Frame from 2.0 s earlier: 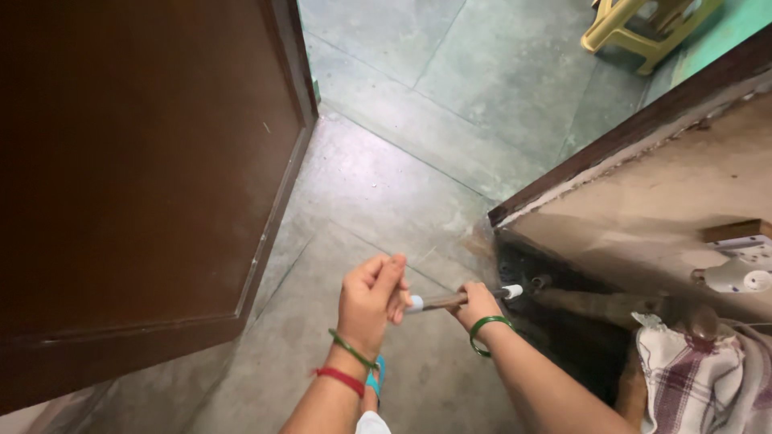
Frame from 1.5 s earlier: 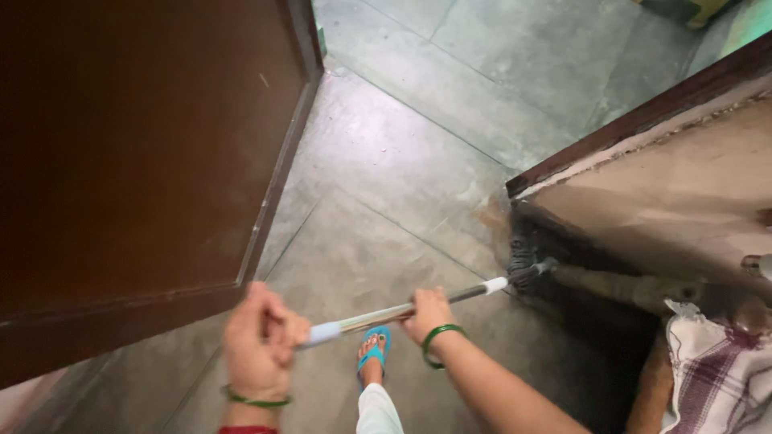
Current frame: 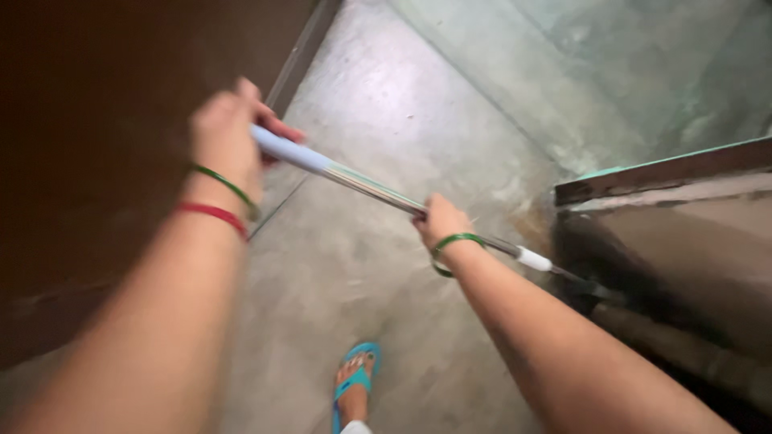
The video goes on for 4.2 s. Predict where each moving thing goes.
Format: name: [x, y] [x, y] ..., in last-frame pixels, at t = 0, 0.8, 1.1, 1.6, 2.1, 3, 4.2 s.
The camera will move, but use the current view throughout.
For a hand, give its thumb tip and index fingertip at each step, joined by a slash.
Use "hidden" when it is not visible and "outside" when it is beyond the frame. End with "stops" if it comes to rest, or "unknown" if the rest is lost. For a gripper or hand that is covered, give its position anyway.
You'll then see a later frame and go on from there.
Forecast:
metal-handled mop with grey strings: [416, 210] [332, 164] [136, 207] outside outside outside outside
right hand: [414, 217]/[431, 212] [341, 176]/[368, 165] [266, 189]/[311, 183] [372, 303]/[395, 306] [361, 375]/[393, 368] [537, 391]/[548, 366] outside

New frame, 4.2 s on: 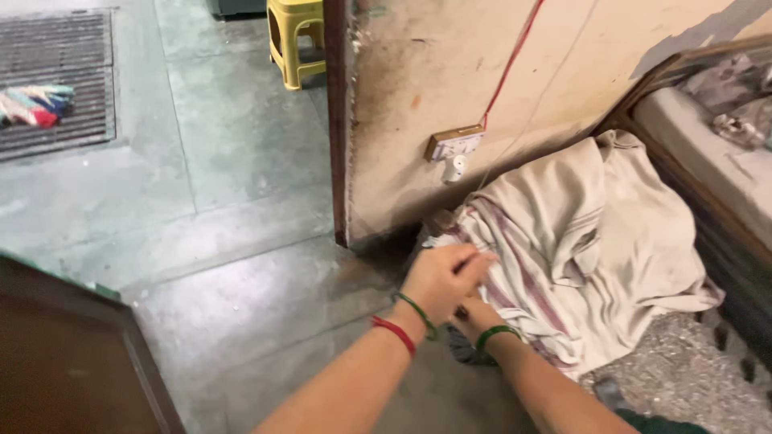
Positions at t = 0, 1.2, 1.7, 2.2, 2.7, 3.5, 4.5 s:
metal-handled mop with grey strings: [462, 315] [472, 410] outside outside outside outside outside
left hand: [490, 261]/[479, 272] [605, 428]/[556, 421] outside outside outside outside outside
right hand: [448, 326]/[448, 298] [481, 383]/[490, 386] outside outside outside outside outside

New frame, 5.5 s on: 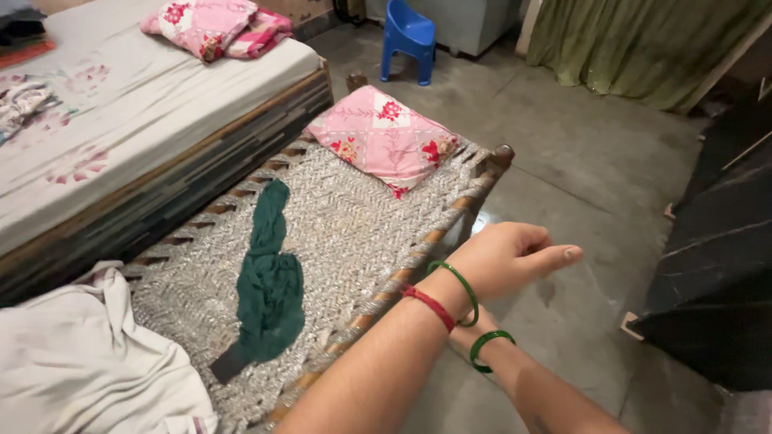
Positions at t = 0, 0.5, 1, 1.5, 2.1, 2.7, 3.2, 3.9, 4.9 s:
metal-handled mop with grey strings: [605, 299] [627, 333] [730, 370] [633, 385] [499, 322] [612, 317] [732, 324] [756, 393] [653, 432]
left hand: [577, 254]/[533, 270] outside/[768, 288] outside [760, 297]/[710, 335] [619, 223]/[576, 261] outside/[734, 281] outside outside outside/[737, 370]
right hand: [432, 323]/[440, 303] [599, 310]/[609, 289] [681, 382]/[684, 384] [605, 379]/[618, 354] [474, 284]/[474, 268] [589, 282]/[588, 265] [731, 334]/[735, 330] [730, 393]/[733, 387] [618, 389]/[627, 388]

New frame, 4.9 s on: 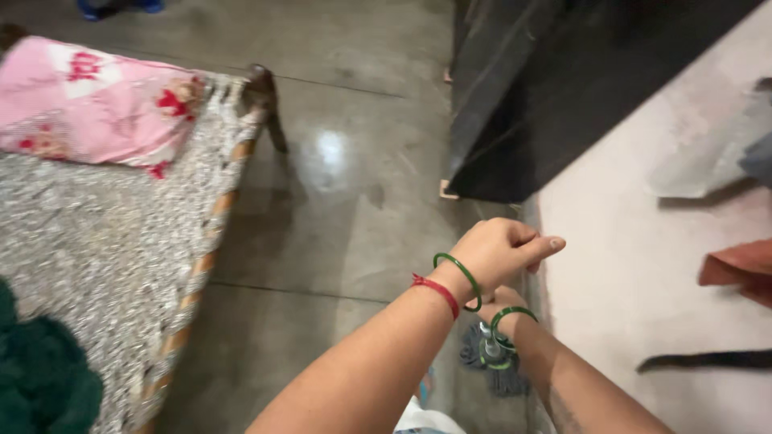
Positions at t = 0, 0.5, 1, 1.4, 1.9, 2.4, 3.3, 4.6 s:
metal-handled mop with grey strings: [491, 338] [343, 343] [294, 369] [389, 286] [523, 249] [552, 291] [524, 261] outside
left hand: [560, 246]/[529, 270] [396, 237]/[388, 250] [368, 246]/[357, 265] [483, 222]/[459, 231] [631, 183]/[599, 199] [686, 236]/[652, 246] [654, 285]/[627, 283] outside
right hand: [461, 296]/[469, 285] [327, 262]/[331, 239] [290, 279]/[294, 251] [394, 238]/[394, 218] [505, 219]/[507, 201] [550, 274]/[556, 271] [567, 279]/[553, 274] outside

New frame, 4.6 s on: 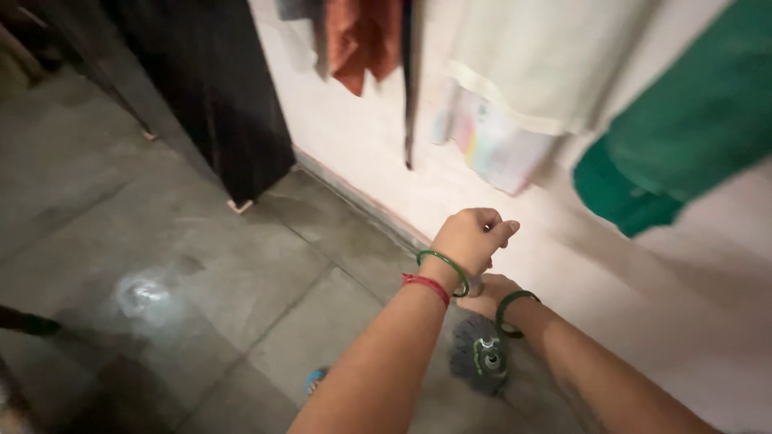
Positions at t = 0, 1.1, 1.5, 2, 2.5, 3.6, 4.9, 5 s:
metal-handled mop with grey strings: [476, 292] [569, 345] [653, 382] outside outside [450, 300] outside outside
left hand: [517, 226]/[502, 247] [645, 295]/[624, 313] [751, 336]/[723, 349] outside outside [586, 251]/[559, 280] [764, 424]/outside [704, 395]/[668, 422]
right hand: [459, 301]/[465, 297] [534, 347]/[542, 340] [610, 382]/[613, 370] [718, 421]/[720, 415] [683, 347]/[657, 329] [473, 271]/[458, 262] [582, 430]/[578, 419] [554, 415]/[553, 405]

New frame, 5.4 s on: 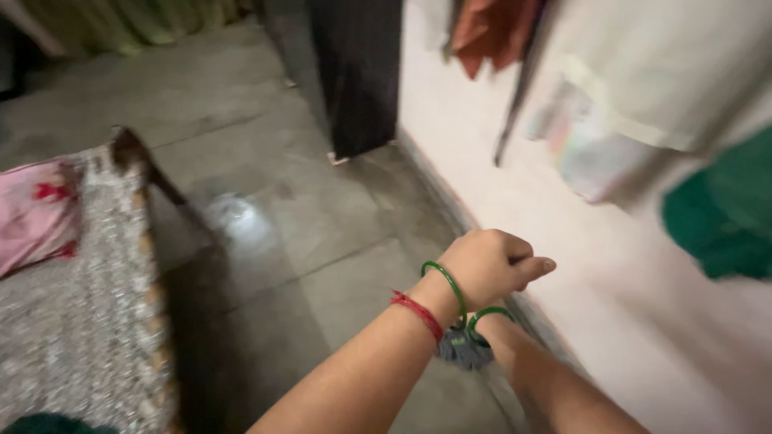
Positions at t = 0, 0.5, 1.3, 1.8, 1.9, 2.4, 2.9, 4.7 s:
metal-handled mop with grey strings: [462, 335] [341, 259] [657, 417] outside [589, 423] [439, 344] [311, 367] outside
left hand: [553, 266]/[523, 284] [437, 246]/[426, 255] outside/[738, 406] [741, 380]/[695, 404] [694, 354]/[654, 380] [448, 253]/[441, 277] [274, 245]/[276, 272] outside
right hand: [437, 288]/[440, 274] [361, 265]/[364, 246] [609, 405]/[616, 400] [591, 396]/[587, 380] [565, 376]/[562, 359] [397, 295]/[396, 279] [259, 325]/[253, 307] outside

